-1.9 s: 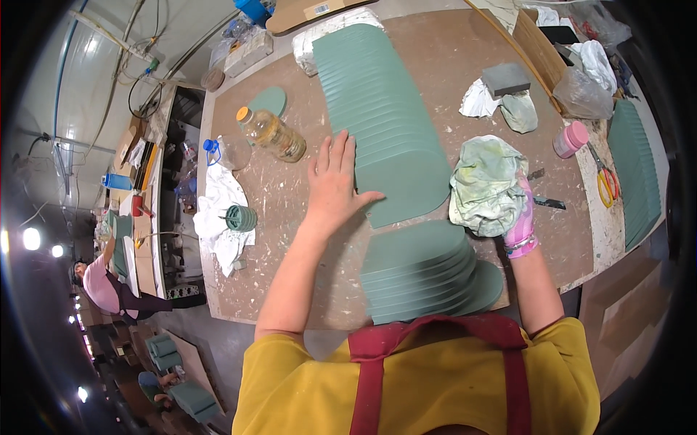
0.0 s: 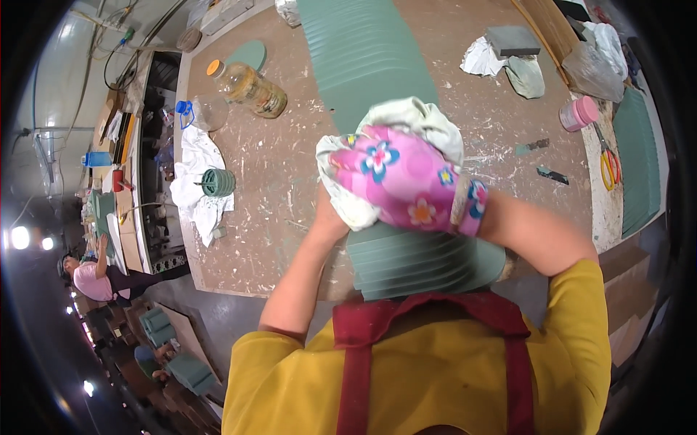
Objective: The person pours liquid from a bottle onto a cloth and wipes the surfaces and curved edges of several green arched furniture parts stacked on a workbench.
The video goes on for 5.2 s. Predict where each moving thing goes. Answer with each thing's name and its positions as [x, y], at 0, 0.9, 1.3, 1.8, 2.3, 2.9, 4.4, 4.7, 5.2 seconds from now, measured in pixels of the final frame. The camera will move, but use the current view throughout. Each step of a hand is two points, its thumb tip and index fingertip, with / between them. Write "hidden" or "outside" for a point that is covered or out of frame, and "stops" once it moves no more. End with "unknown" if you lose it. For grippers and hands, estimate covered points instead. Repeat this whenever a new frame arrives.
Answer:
green-stained white cloth: [381, 158] [460, 134] [444, 126] [449, 121] [426, 114] [451, 136] [434, 152] [401, 140] [411, 149]
bunch of green arched panels: hidden [408, 143] [401, 145] [400, 148] [386, 157] [401, 153] [378, 152] [372, 151] [360, 151]
left hand: [383, 192]/[356, 153] [397, 166]/[376, 123] [393, 168]/[370, 125] [392, 164]/[367, 124] [388, 171]/[364, 138] [394, 176]/[368, 132] [383, 171]/[366, 131] [376, 161]/[356, 140] [377, 174]/[358, 128]
right hand: [378, 208]/[360, 151] [447, 132]/[446, 108] [442, 132]/[441, 116] [445, 118]/[443, 96] [430, 140]/[423, 111] [447, 137]/[443, 115] [439, 164]/[430, 130] [456, 136]/[425, 123] [423, 154]/[413, 129]

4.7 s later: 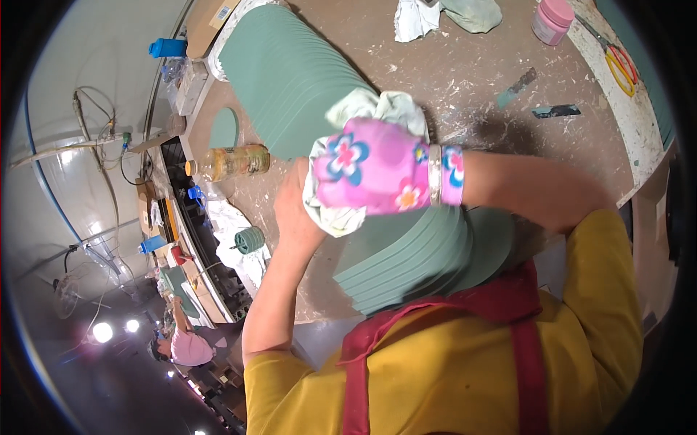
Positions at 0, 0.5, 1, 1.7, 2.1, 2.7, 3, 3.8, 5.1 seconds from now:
green-stained white cloth: [354, 163] [375, 162] [362, 163] [377, 170] [361, 185] [368, 196] [415, 149] [400, 180] [372, 190]
bunch of green arched panels: [349, 172] [339, 176] [359, 195] [354, 197] [358, 189] [365, 178] [368, 172] [359, 178] hidden
left hand: [347, 187]/[320, 176] [359, 195]/[319, 164] [375, 200]/[345, 158] [371, 207]/[337, 167] [364, 198]/[342, 172] [373, 204]/[344, 171] [372, 197]/[336, 163] [371, 197]/[342, 165] [364, 218]/[342, 176]
right hand: [409, 130]/[374, 131] [385, 164]/[372, 138] [368, 172]/[355, 137] [378, 167]/[355, 135] [412, 128]/[384, 123] [387, 190]/[366, 161] [420, 173]/[398, 131] [408, 181]/[402, 167] [396, 197]/[371, 159]

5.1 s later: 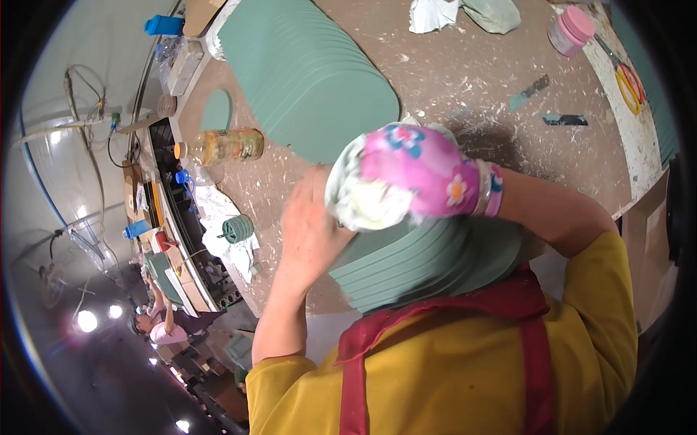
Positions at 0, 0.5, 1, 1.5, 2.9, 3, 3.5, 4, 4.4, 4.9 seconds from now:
green-stained white cloth: [372, 185] [391, 161] [405, 141] [442, 119] [446, 56] [316, 155] [311, 170] [322, 162] [336, 151] [310, 167]
bunch of green arched panels: hidden [350, 164] [359, 166] [370, 199] stops
bunch of green arched panels: [341, 114] [341, 114] [341, 114] [341, 114] [365, 145] [336, 169] [333, 155] [329, 142] [326, 131] [331, 140]
left hand: [363, 213]/[342, 169] [355, 192]/[327, 148] [353, 194]/[324, 152] [362, 218]/[352, 162] [352, 182]/[312, 140] [349, 177]/[315, 146] [344, 181]/[323, 150] [347, 184]/[320, 149] [345, 156]/[326, 129] [361, 170]/[340, 127]
right hand: [397, 192]/[374, 151] [429, 173]/[388, 138] [413, 161]/[388, 121] [440, 109]/[433, 97] [418, 53]/[409, 48] [330, 125]/[312, 102] [326, 173]/[285, 161] [332, 161]/[317, 134] [349, 150]/[322, 121] [318, 185]/[288, 160]

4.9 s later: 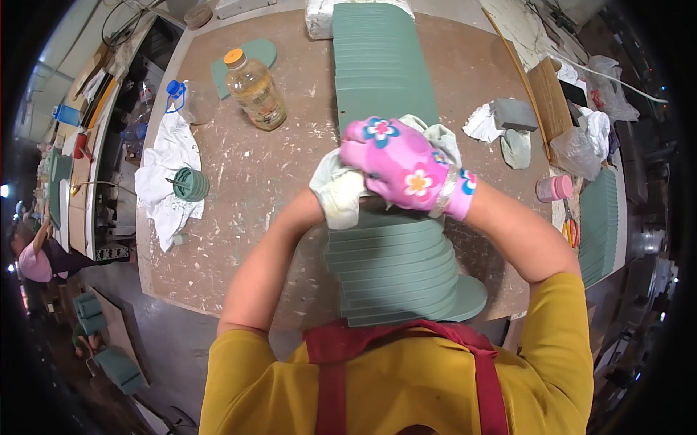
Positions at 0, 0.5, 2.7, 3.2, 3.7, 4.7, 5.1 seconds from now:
green-stained white cloth: [359, 176] [392, 181] [412, 147] [442, 161] [444, 158] [447, 143] [408, 105]
bunch of green arched panels: [368, 165] [368, 175] [376, 165] [390, 166] [389, 166] [386, 170] [377, 170]
left hand: [381, 204]/[387, 160] [380, 203]/[376, 157] [374, 185]/[374, 140] [377, 190]/[372, 142] [385, 189]/[373, 144] [383, 193]/[375, 149] [376, 188]/[367, 143]
right hand: [356, 196]/[341, 157] [400, 197]/[396, 175] [440, 140]/[416, 125] [441, 153]/[441, 145] [443, 174]/[449, 155] [456, 140]/[453, 126] [428, 95]/[405, 86]

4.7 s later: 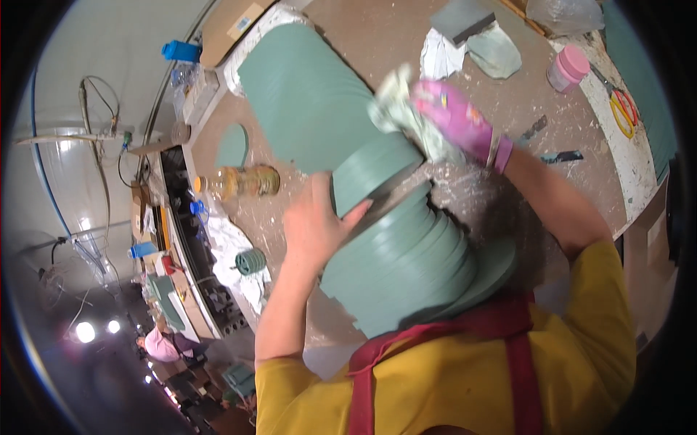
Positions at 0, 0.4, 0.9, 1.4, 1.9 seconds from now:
clear bottle with orange cap: [240, 183] [240, 183] [240, 183] [241, 183] [265, 145]
green-stained white cloth: [405, 111] [329, 118] [339, 108] [338, 100] [345, 96]
bunch of green arched panels: [370, 174] [364, 178] [355, 178] stops
left hand: [366, 205]/[330, 177] [357, 204]/[321, 176] [329, 209]/[278, 182] [248, 186]/[220, 194] [273, 173]/[233, 150]
right hand: [408, 102]/[401, 88] [330, 99]/[319, 100] [341, 85]/[327, 91] [354, 81]/[336, 79] [361, 78]/[338, 78]

